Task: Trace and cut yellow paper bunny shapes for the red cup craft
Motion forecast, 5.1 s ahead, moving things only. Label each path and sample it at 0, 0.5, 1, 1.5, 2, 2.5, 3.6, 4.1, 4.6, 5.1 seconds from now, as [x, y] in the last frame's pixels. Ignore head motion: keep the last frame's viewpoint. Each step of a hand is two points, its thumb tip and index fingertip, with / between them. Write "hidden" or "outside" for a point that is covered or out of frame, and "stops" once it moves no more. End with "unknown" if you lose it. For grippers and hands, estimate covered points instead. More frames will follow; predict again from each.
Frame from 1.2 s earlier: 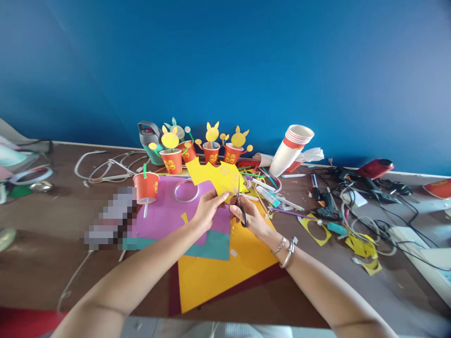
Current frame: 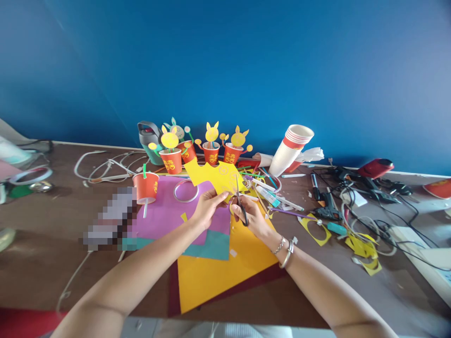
yellow paper offcut with traced shapes: [216, 177] [216, 175] [216, 174] [217, 173] [218, 172] [219, 171] [221, 169] [223, 164] [231, 164] [245, 177]
left hand: [230, 193]/[231, 192] [230, 193]/[230, 193] [229, 192]/[229, 192] [229, 191]/[229, 191] [228, 190]/[229, 192] [228, 191]/[227, 191] [225, 189]/[227, 190] [220, 186]/[221, 187] [223, 187]/[221, 191] [218, 180]/[216, 184]

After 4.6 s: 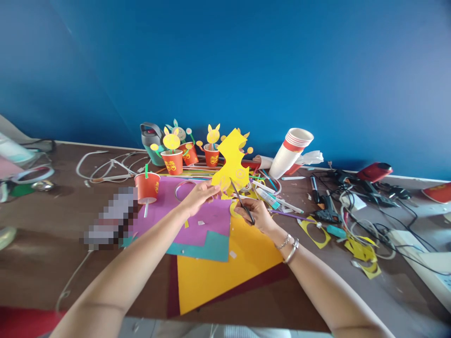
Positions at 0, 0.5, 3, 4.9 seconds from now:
yellow paper offcut with traced shapes: [232, 165] [245, 178] [250, 196] [250, 194]

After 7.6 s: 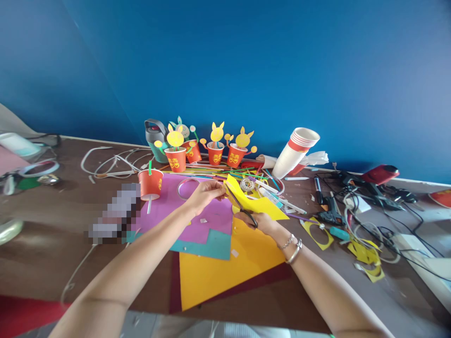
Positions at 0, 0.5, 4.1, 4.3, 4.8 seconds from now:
left hand: [230, 190]/[225, 193] [229, 192]/[224, 195] [217, 206]/[215, 206] stops
right hand: [234, 215]/[245, 222] [236, 215]/[244, 220] [235, 225]/[252, 230] stops

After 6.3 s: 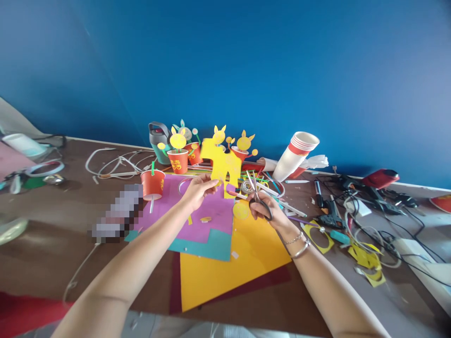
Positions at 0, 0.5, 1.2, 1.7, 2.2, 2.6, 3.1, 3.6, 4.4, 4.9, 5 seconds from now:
black-handled scissors: [257, 199] [243, 206] stops
yellow paper offcut with traced shapes: [223, 163] [219, 174] [220, 176] [220, 176] [222, 175] [223, 174] [225, 174] stops
left hand: [221, 182]/[217, 182] [234, 194]/[231, 192] [237, 198]/[234, 196] [237, 198]/[234, 196] [237, 197]/[233, 195] [236, 197]/[232, 195] [236, 197]/[232, 195] [235, 197]/[230, 196] [235, 197]/[230, 196] [233, 191]/[230, 196] [233, 191]/[229, 197]
right hand: [249, 205]/[247, 201] [234, 213]/[235, 210] [236, 211]/[236, 211] [235, 212]/[236, 211] [236, 210]/[240, 215] stops

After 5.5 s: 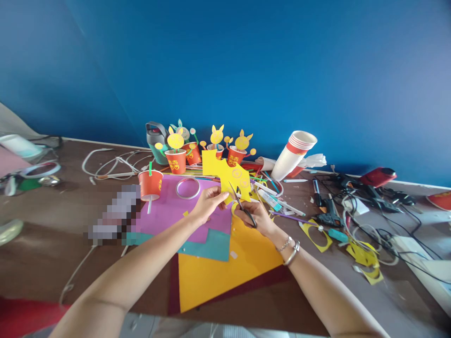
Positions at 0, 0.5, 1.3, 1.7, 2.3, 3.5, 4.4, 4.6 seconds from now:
yellow paper offcut with traced shapes: [227, 174] [227, 174] [229, 173] [230, 173] [231, 174] [246, 182] [240, 189] [242, 189]
left hand: [232, 193]/[228, 198] [232, 193]/[228, 197] [231, 193]/[226, 197] [231, 194]/[226, 197] [230, 194]/[226, 198] [222, 184]/[217, 188] [222, 188]/[221, 186] [224, 190]/[224, 186]
right hand: [234, 212]/[238, 215] [234, 212]/[238, 216] [234, 213]/[239, 216] [234, 214]/[239, 216] [234, 215]/[238, 217] [236, 214]/[235, 199] [240, 216]/[235, 221] [239, 214]/[232, 219]

